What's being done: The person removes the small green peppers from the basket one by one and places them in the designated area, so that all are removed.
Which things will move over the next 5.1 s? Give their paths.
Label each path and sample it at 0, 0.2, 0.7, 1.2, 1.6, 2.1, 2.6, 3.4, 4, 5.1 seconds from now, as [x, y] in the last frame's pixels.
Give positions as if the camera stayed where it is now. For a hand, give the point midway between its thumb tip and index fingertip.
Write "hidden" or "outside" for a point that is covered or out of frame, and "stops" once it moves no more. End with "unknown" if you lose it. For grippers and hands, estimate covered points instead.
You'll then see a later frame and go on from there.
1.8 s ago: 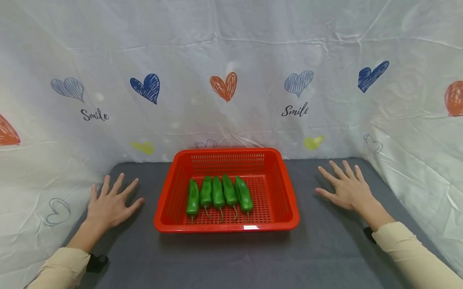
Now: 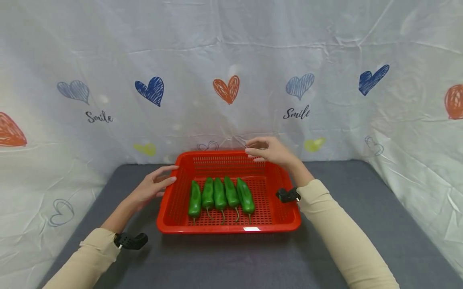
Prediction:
small green pepper: [246, 197] [246, 197] [246, 197] [246, 197] [246, 197] [246, 198] [246, 197] [243, 184] [247, 174] [267, 169]
right hand: [245, 148] [240, 152] [233, 161] [230, 169] [233, 175] [237, 181] [235, 181] [233, 166] [238, 156] [258, 150]

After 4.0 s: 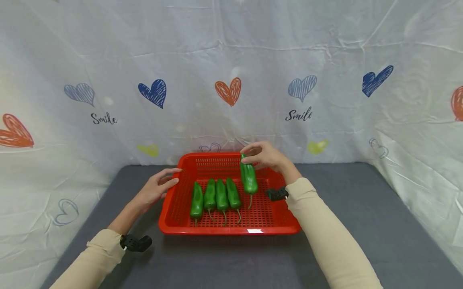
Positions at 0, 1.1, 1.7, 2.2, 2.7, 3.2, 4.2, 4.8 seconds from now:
small green pepper: [249, 175] [267, 171] [280, 168] [296, 165] [308, 167] [306, 175] [300, 184] [297, 183]
right hand: [240, 158] [259, 152] [275, 150] [292, 147] [304, 148] [303, 159] [299, 167] [302, 168]

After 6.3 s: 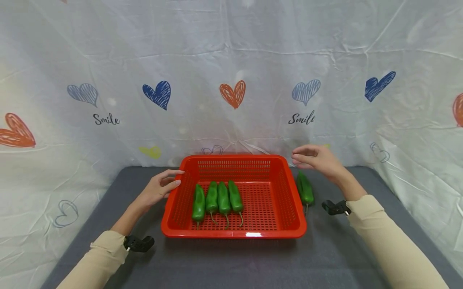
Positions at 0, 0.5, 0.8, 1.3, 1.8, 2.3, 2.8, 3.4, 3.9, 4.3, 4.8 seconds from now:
right hand: [291, 156] [278, 150] [267, 148] [250, 149] [239, 158] [235, 165] [229, 171] [230, 179] [231, 184] [228, 185] [227, 185]

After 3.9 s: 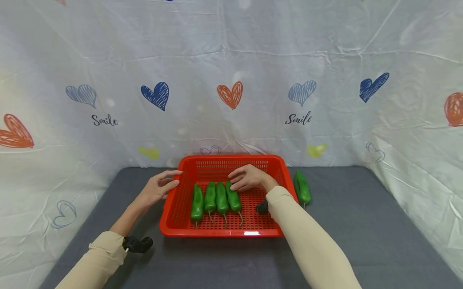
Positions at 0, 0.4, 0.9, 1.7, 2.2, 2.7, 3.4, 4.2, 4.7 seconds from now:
small green pepper: [234, 197] [234, 198] [233, 199] [235, 200] [235, 200] [237, 200] [237, 197] [238, 180] [248, 169]
right hand: [228, 183] [226, 184] [225, 185] [225, 188] [225, 189] [227, 188] [227, 185] [229, 167] [240, 155]

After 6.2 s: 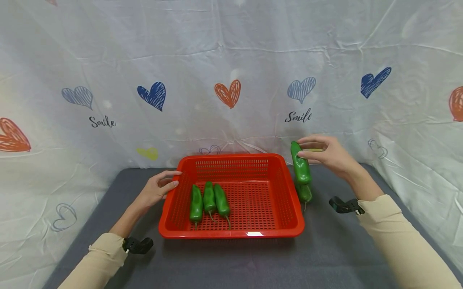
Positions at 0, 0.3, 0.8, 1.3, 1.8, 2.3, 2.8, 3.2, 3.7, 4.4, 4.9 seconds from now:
small green pepper: [300, 165] [310, 168] [321, 174] [321, 181] [319, 188] stops
right hand: [296, 149] [306, 153] [317, 159] [318, 168] [317, 174] [315, 176] [321, 171] [317, 166] [304, 158] [271, 145] [252, 144]

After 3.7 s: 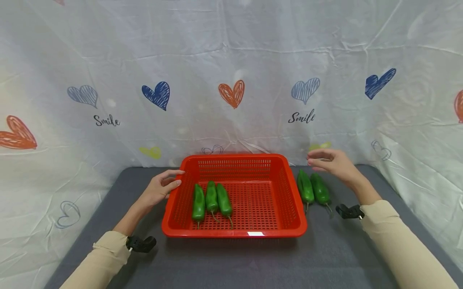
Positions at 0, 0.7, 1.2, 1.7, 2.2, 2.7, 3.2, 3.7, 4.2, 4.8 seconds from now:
right hand: [307, 159] [274, 145] [255, 144] [235, 148] [220, 158] [213, 171] [218, 179] [217, 186] stops

